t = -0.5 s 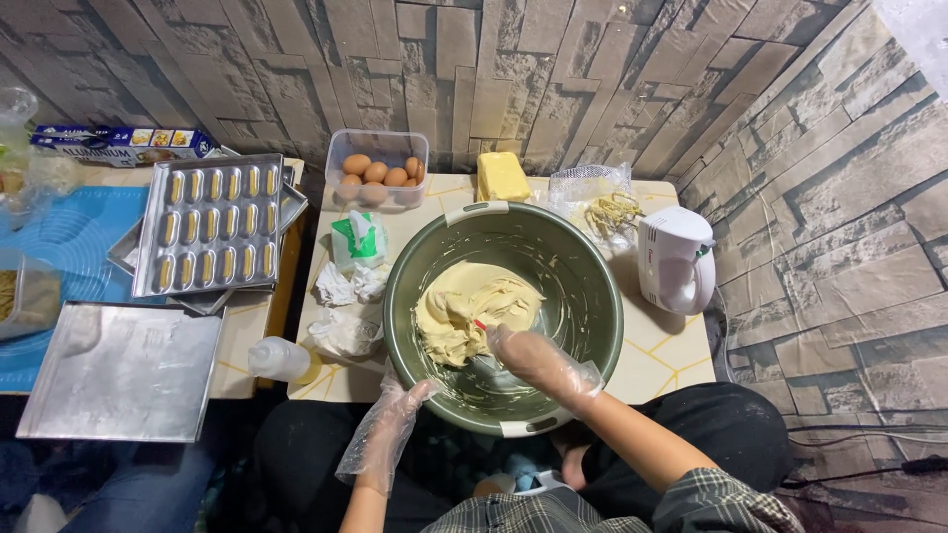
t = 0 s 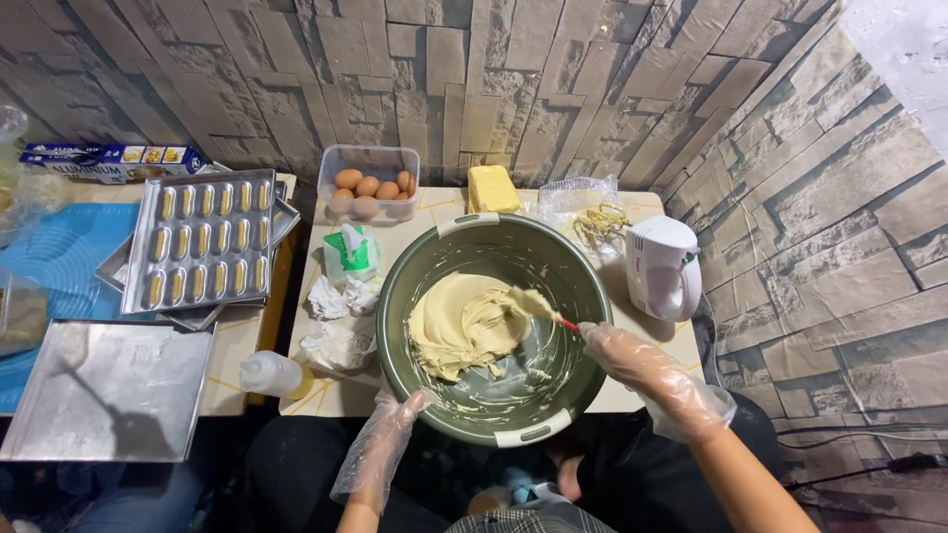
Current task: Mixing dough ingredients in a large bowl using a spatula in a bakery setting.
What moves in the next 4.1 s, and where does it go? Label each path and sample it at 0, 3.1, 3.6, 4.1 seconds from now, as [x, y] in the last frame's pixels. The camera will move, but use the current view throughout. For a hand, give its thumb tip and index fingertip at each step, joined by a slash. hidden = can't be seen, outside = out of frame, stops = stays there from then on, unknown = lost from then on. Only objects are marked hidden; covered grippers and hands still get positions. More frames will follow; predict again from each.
large green mixing bowl: [495, 329] [506, 338] stops
red-handled spatula: [566, 324] [534, 378] [511, 323] [535, 390]
left hand: [428, 388]/[380, 395] [364, 415]/[355, 375] [462, 426]/[447, 378] [471, 432]/[464, 395]
right hand: [626, 349]/[577, 349] [578, 388]/[564, 370] [550, 343]/[568, 348] [590, 384]/[576, 379]

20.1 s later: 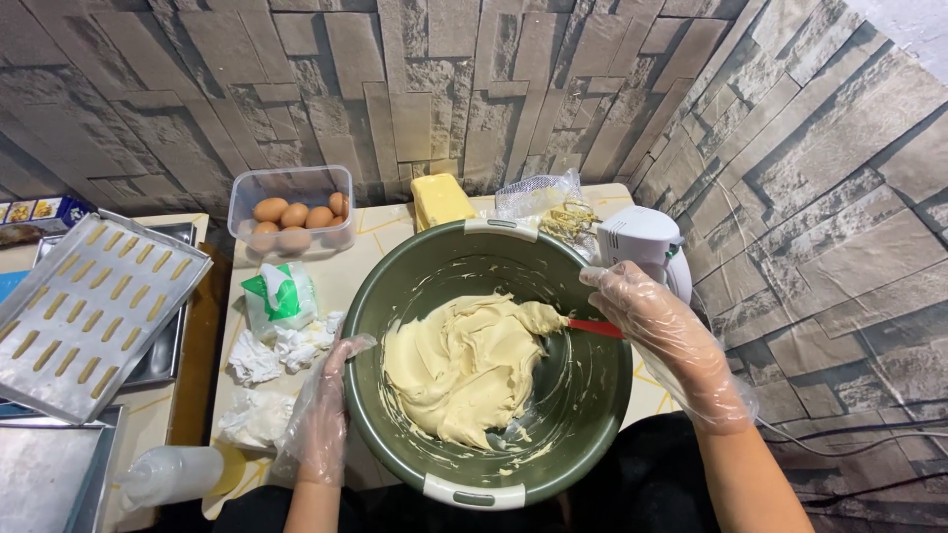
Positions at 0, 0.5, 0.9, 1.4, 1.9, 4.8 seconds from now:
red-handled spatula: [575, 324] [564, 310] [533, 303] [497, 307] [492, 320] [473, 409]
left hand: [328, 369]/[359, 343] [333, 374]/[364, 344] [344, 350]/[367, 339] [362, 331]/[358, 329] [370, 329]/[366, 327] [341, 408]/[362, 346]
right hand: [649, 314]/[591, 300] [624, 285]/[572, 262] [595, 287]/[542, 266] [540, 297]/[498, 296] [504, 348]/[501, 326] [474, 449]/[487, 430]

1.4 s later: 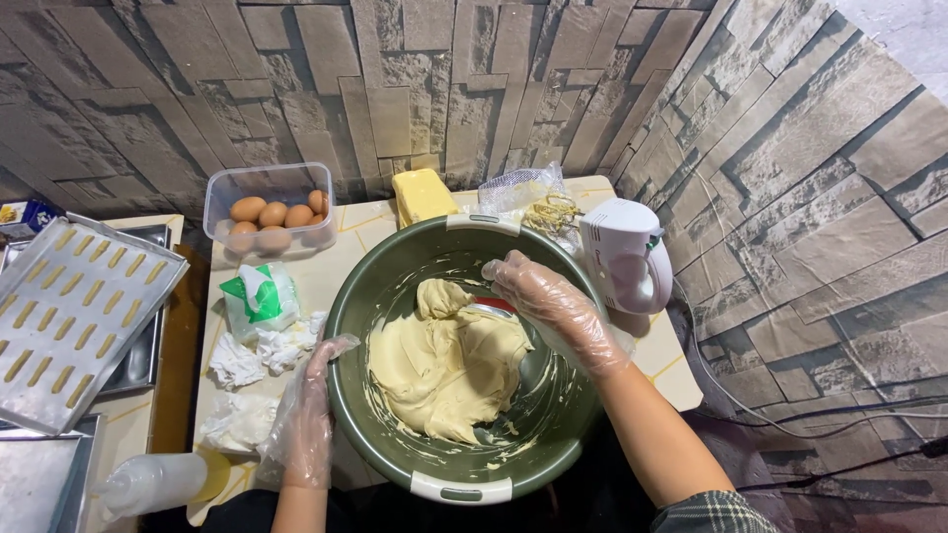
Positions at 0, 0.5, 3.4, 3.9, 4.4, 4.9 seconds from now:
red-handled spatula: [483, 302] [478, 315] [461, 405] [532, 318] [537, 311] [503, 300]
left hand: [346, 330]/[342, 328] [354, 328]/[351, 325] [328, 408]/[348, 345] [343, 332]/[346, 325] [322, 350]/[351, 335] [336, 332]/[359, 330]
right hand: [525, 290]/[483, 291] [491, 342]/[488, 320] [462, 444]/[475, 425] [586, 309]/[532, 323] [541, 314]/[541, 332] [510, 290]/[503, 294]

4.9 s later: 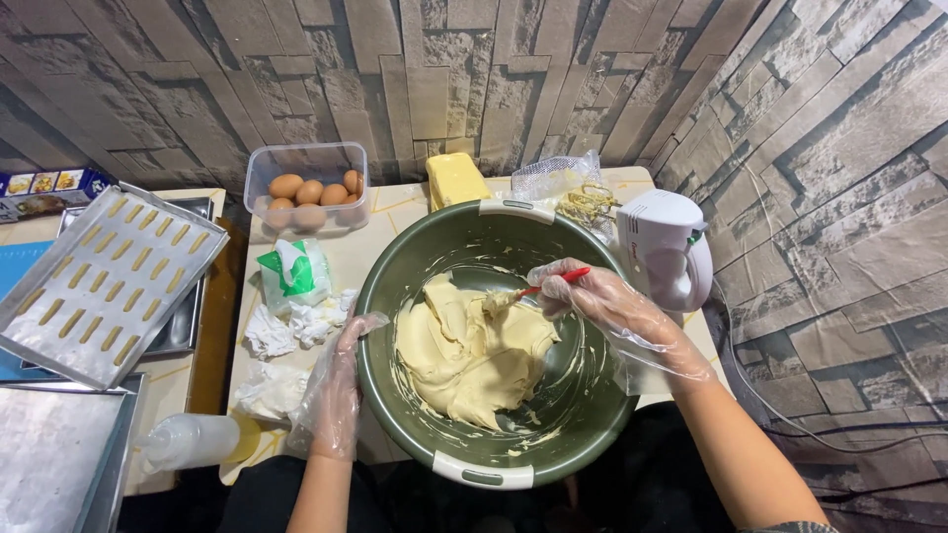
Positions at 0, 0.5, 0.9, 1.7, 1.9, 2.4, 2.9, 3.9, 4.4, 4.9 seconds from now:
red-handled spatula: [535, 290] [544, 291] [553, 293] [563, 307] [576, 305] [585, 314] [593, 320] [573, 298] [537, 304] [512, 327]
right hand: [543, 280]/[534, 284] [548, 274]/[549, 296] [557, 267]/[559, 308] [572, 266]/[579, 308] [584, 265]/[591, 308] [582, 266]/[591, 311] [584, 271]/[591, 297] [580, 324]/[564, 295] [584, 332]/[540, 304] [553, 345]/[541, 324]

